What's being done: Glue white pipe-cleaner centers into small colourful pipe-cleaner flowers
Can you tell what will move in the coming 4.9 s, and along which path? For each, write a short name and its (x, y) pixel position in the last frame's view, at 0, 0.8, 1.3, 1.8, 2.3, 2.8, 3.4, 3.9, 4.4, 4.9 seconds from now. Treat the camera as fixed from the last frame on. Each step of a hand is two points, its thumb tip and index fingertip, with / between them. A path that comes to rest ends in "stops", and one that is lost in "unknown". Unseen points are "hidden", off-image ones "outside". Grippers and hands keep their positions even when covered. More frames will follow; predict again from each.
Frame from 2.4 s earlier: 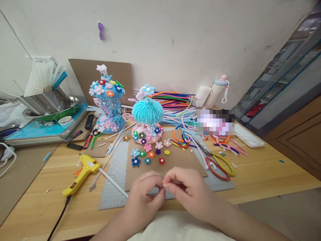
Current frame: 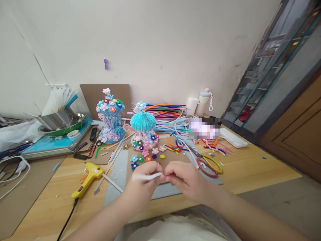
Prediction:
white pipe cleaner: (147, 177) (162, 196) (148, 215) (152, 172) (188, 171) (195, 155) (181, 146) (183, 143) (193, 142) (200, 148)
red and yellow scissors: (205, 162) (205, 162) (205, 162) (205, 162) (205, 162) (205, 162) (203, 158) (219, 156) (209, 183) (207, 178)
left hand: (165, 175)/(164, 182) (163, 196)/(161, 207) (162, 185)/(164, 189) (168, 182)/(167, 176) (179, 171)/(179, 173) (187, 168)/(188, 169) (181, 157)/(177, 160) (182, 153)/(179, 157) (187, 150)/(187, 157) (195, 155)/(190, 161)
right hand: (168, 176)/(167, 183) (168, 198)/(166, 206) (162, 181)/(166, 187) (175, 179)/(174, 182) (178, 171)/(178, 168) (189, 159)/(190, 162) (205, 161)/(205, 158) (213, 153)/(215, 153) (201, 187)/(210, 185) (199, 178)/(203, 180)

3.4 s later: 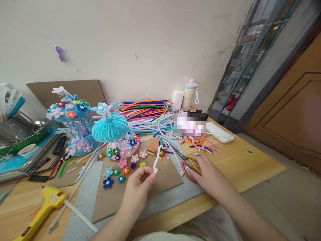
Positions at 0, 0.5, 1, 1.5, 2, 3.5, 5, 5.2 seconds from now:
white pipe cleaner: (158, 158) (159, 155) (169, 154) (179, 160) hidden hidden hidden hidden
small white pipe-cleaner coil: hidden hidden hidden (166, 170) (176, 157) hidden hidden hidden
red and yellow scissors: (188, 163) (204, 159) (191, 203) (190, 196) hidden (187, 165) (182, 167) (182, 167)
left hand: (158, 173)/(154, 176) (157, 169)/(155, 173) (161, 167)/(163, 176) (172, 172)/(168, 178) (182, 156)/(177, 158) (76, 226)/(81, 231) (83, 225)/(87, 226) (83, 225)/(85, 225)
right hand: (189, 168)/(190, 164) (197, 159)/(200, 157) (181, 214)/(192, 207) (179, 199)/(185, 198) unknown

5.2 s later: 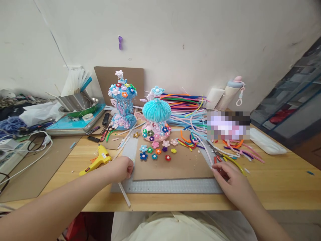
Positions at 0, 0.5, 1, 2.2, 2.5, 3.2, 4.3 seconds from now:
small white pipe-cleaner coil: hidden hidden hidden (158, 169) (160, 167) (161, 163) (165, 166)
left hand: (126, 177)/(128, 177) (128, 178)/(126, 173) (127, 179)/(127, 174) (162, 170)/(159, 170) (162, 165)/(163, 168) (164, 163)/(164, 165) (165, 166)/(164, 166)
right hand: (213, 169)/(213, 169) (215, 168)/(215, 168) (211, 167)/(210, 167) (164, 169)/(161, 170) (165, 167)/(164, 169) (166, 164)/(165, 166) (169, 168)/(168, 170)

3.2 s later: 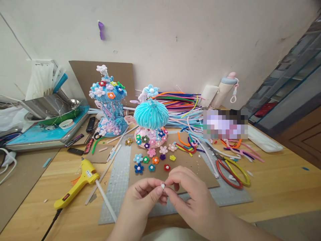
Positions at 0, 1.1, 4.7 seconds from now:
small white pipe-cleaner coil: (163, 186) (167, 189) (170, 196)
right hand: (169, 186)/(168, 190) (172, 189)/(171, 193) (174, 197)/(177, 200)

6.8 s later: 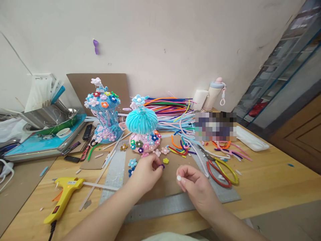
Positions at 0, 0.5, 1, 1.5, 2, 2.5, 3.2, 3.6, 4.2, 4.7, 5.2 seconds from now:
small white pipe-cleaner coil: (179, 178) (168, 186) (164, 188) (162, 189) (161, 191) (160, 189) (160, 186) (159, 188) (161, 190) (161, 194) (158, 193)
purple pipe-cleaner flower: (162, 167) (157, 182) (153, 185) (154, 187) (156, 188) (156, 186) (157, 185) (157, 186) (160, 190) (160, 193) (157, 192)
left hand: (160, 167)/(161, 168) (161, 186)/(160, 177) (159, 193)/(155, 182) (160, 195)/(156, 184) (161, 196)/(156, 184) (159, 193)/(154, 188) (155, 184)/(155, 183) (159, 188)/(160, 189) (161, 189)/(162, 189) (161, 192)/(161, 191) (159, 190)/(156, 195)
right hand: (177, 178)/(181, 180) (164, 186)/(167, 187) (167, 187)/(166, 195) (166, 188)/(162, 195) (164, 192)/(160, 197) (164, 189)/(162, 195) (158, 189)/(155, 184) (160, 192)/(156, 186) (158, 194)/(155, 187) (158, 198)/(154, 191) (159, 198)/(156, 188)

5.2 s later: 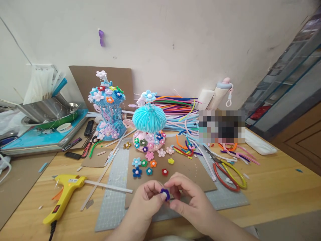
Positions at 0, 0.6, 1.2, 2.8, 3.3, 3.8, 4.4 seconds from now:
white pipe cleaner: hidden hidden hidden (207, 157) (218, 142) (223, 170) (162, 189)
small white pipe-cleaner coil: (165, 195) (163, 192) (168, 191) (163, 163) stops
purple pipe-cleaner flower: (166, 194) (164, 191) (168, 190) (163, 163) stops
right hand: (170, 202)/(166, 191) (178, 179)/(181, 184) (172, 194)/(173, 200) (200, 148)/(203, 152) (216, 135)/(218, 139) (208, 149)/(210, 153) (166, 196)/(165, 197)

